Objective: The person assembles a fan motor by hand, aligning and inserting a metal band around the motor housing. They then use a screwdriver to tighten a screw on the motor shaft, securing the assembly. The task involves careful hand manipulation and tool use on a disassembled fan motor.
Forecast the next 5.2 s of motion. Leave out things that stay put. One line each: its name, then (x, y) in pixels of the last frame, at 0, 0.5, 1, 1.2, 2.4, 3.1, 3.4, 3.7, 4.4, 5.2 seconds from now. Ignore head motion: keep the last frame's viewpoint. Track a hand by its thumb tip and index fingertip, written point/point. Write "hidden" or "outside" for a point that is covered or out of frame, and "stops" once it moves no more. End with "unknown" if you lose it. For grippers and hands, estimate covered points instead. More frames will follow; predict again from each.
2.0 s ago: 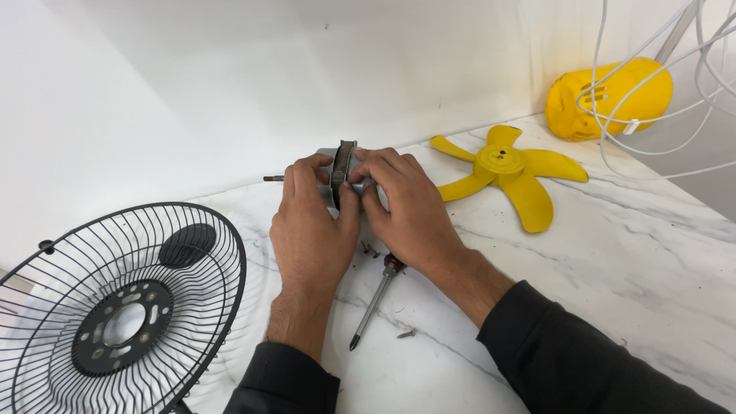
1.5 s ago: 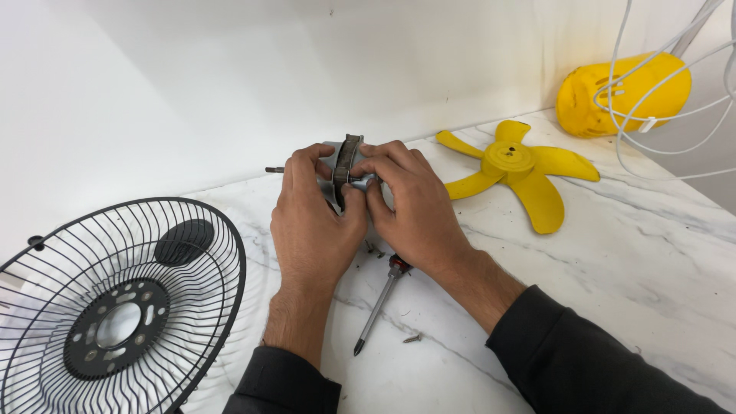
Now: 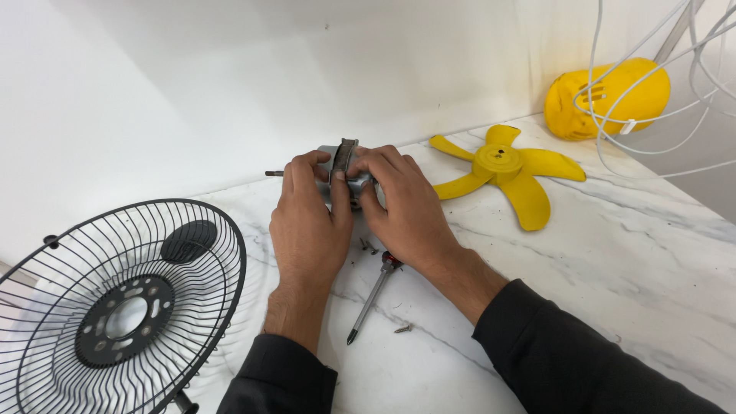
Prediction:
left hand: (339, 177)/(324, 166) (344, 184)/(326, 164) (347, 189)/(326, 167) (350, 189)/(327, 161) (348, 189)/(325, 162) (346, 191)/(325, 168) (344, 183)/(325, 163) (344, 186)/(325, 168) (347, 192)/(325, 162) (338, 180)/(321, 165)

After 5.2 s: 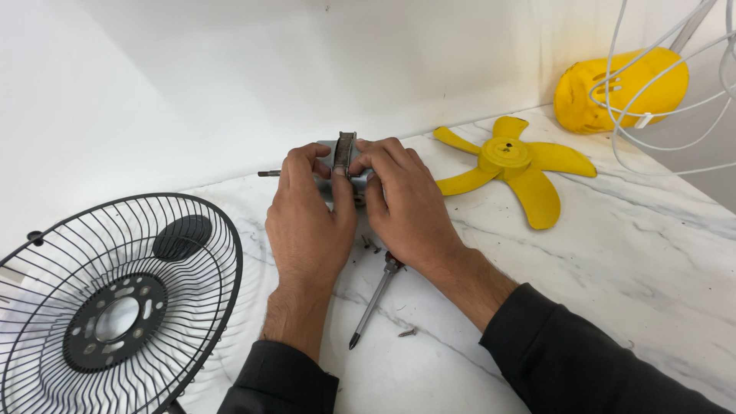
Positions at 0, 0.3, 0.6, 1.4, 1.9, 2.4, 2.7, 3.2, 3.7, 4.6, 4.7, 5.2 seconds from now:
left hand: (340, 172)/(323, 156) (350, 184)/(326, 157) (352, 184)/(330, 157) (351, 182)/(328, 154) (346, 178)/(323, 162) (350, 182)/(325, 154) (351, 172)/(323, 160) (347, 178)/(327, 156) (353, 183)/(329, 159) (348, 166)/(322, 158) (348, 166)/(319, 155) (364, 171)/(318, 147)
right hand: (371, 180)/(359, 173) (373, 180)/(361, 167) (371, 181)/(359, 167) (371, 181)/(358, 168) (371, 181)/(356, 162) (371, 182)/(357, 170) (367, 179)/(359, 164) (370, 180)/(356, 166) (385, 170)/(363, 156) (375, 255)/(380, 243) (379, 252)/(382, 243) (366, 255)/(371, 231)

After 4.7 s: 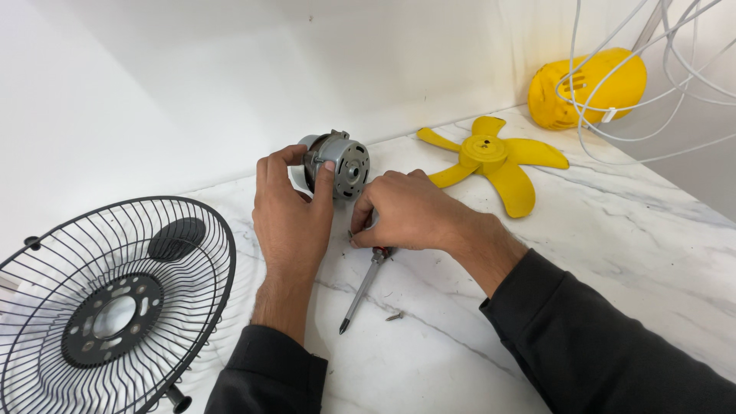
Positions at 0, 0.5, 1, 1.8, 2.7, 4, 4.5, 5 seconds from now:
small metal screw: (351, 235) (347, 230) (347, 224) (360, 231) (378, 159) (381, 157) (375, 163) (375, 163)
left hand: (328, 165)/(301, 155) (344, 169)/(300, 148) (336, 172)/(301, 149) (346, 179)/(298, 151) (337, 185)/(293, 151) (326, 209)/(331, 166) (308, 215)/(314, 175) (347, 196)/(302, 152)
right hand: (362, 247)/(365, 239) (349, 250)/(354, 228) (354, 223)/(356, 223) (369, 238)/(375, 233) (377, 165)/(384, 160) (388, 160)/(384, 148) (381, 168)/(374, 154) (376, 166)/(378, 155)

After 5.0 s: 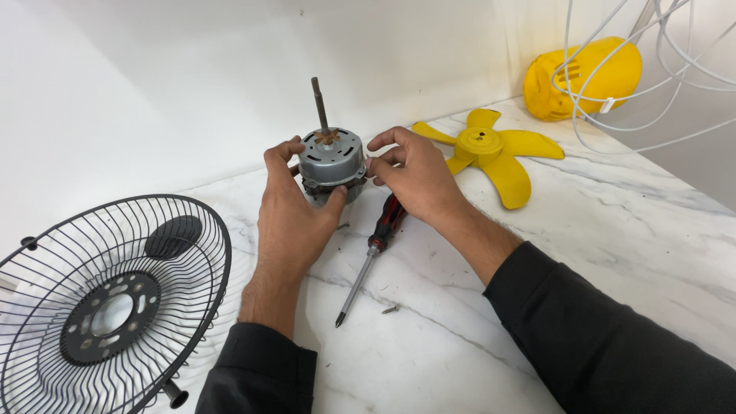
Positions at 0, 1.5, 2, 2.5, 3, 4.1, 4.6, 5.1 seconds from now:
small metal screw: (369, 160) (369, 141) (372, 141) (375, 140) (373, 141) (347, 143) (347, 146) (352, 152)
left hand: (342, 193)/(296, 150) (344, 173)/(293, 141) (349, 172)/(294, 138) (321, 165)/(279, 140) (341, 161)/(290, 140) (333, 176)/(312, 142) (332, 179)/(294, 142) (353, 161)/(335, 143)
right hand: (370, 163)/(372, 152) (364, 148)/(356, 143) (365, 146)/(357, 139) (370, 148)/(371, 132) (367, 148)/(376, 135) (350, 152)/(345, 136) (352, 154)/(342, 138) (361, 149)/(344, 140)

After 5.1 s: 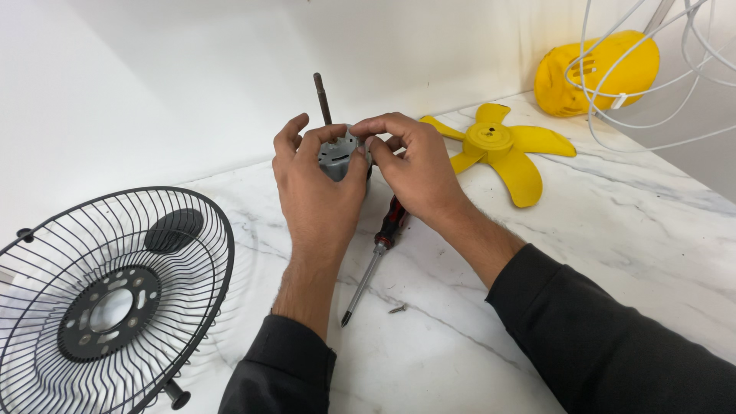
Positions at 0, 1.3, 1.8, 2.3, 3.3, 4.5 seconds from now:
red and black screwdriver: (381, 248) (375, 224) (416, 125) (412, 125) (398, 46) (370, 46)
left hand: (361, 153)/(344, 134) (351, 150)/(344, 142) (348, 152)/(343, 144) (356, 149)/(342, 153) (357, 150)/(345, 144) (363, 144)/(351, 151)
right hand: (370, 141)/(352, 131) (420, 215)/(408, 191) (405, 70)/(407, 54) (394, 103)/(393, 96) outside/(390, 12) outside

